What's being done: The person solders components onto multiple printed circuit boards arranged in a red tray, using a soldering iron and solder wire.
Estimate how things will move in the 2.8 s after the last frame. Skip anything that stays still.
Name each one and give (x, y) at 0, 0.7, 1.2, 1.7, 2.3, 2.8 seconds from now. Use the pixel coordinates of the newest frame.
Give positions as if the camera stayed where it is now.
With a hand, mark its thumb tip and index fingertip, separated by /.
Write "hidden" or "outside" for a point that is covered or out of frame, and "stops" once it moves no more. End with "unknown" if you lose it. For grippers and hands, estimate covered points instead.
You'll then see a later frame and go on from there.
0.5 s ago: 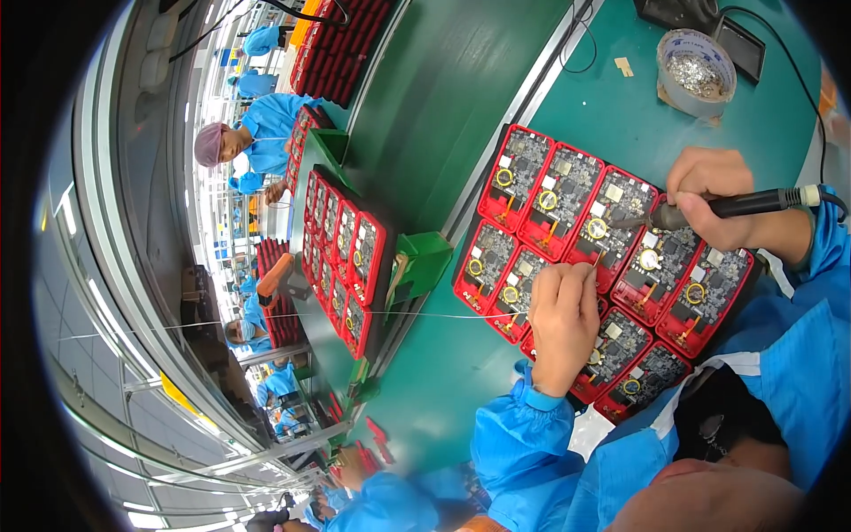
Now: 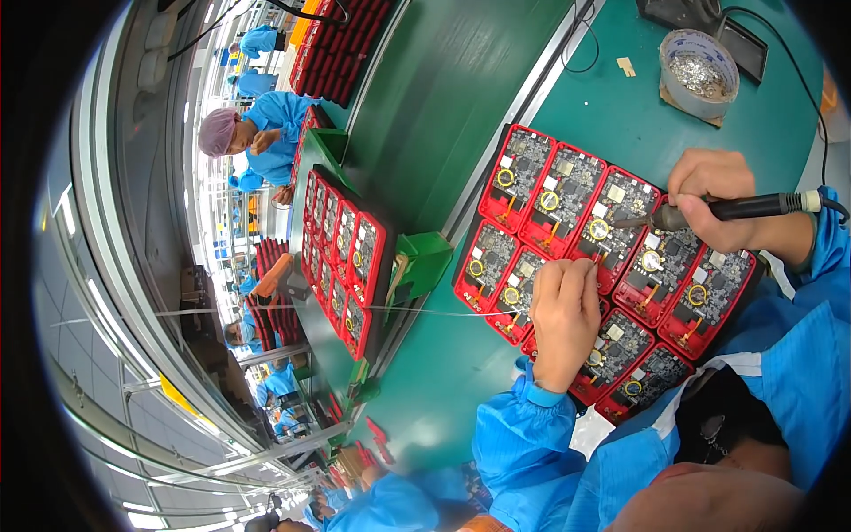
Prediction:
thin silver solder wire: (366, 307) (364, 305) (364, 287) (369, 273) (368, 289) (370, 292)
left hand: (591, 272)/(587, 263) (592, 266)/(588, 259) (595, 252)/(591, 246) (594, 238)/(590, 221) (595, 235)/(591, 220) (591, 278)/(590, 266)

